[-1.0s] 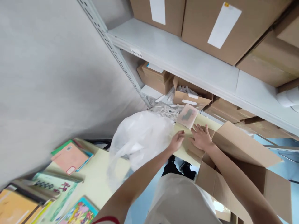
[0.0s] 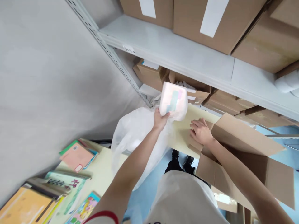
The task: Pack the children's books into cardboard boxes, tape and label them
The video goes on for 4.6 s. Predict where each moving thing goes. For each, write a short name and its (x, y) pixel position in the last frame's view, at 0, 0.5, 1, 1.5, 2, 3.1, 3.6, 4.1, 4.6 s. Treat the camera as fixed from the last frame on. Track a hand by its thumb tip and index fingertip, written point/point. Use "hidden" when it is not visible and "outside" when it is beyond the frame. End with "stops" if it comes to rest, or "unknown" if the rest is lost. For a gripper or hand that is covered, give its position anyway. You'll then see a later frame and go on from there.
plastic-wrapped pack of children's books: (174, 101) (273, 152) (254, 165) (265, 169) (265, 169) hidden hidden hidden hidden
long cardboard box with white labels: (243, 163) (231, 161) (231, 156) (237, 159) (230, 157) (223, 133) (223, 133) (221, 124) (222, 123)
orange and blue tape dispenser: hidden hidden hidden hidden hidden (239, 158) (239, 158) (239, 158) (246, 153)
left hand: (170, 113)/(164, 109) (218, 134)/(214, 122) (222, 149)/(224, 133) (202, 136)/(194, 123) (196, 171)/(209, 149) (201, 127)/(194, 111) (219, 137)/(223, 123) (228, 135)/(226, 113) (227, 137)/(228, 118)
right hand: (190, 131)/(189, 128) (263, 177)/(267, 163) (269, 180)/(277, 169) (285, 180)/(282, 168) (260, 196)/(255, 170) (271, 128)/(256, 124) (253, 131)/(245, 128) (249, 155)/(247, 152) (248, 160)/(250, 151)

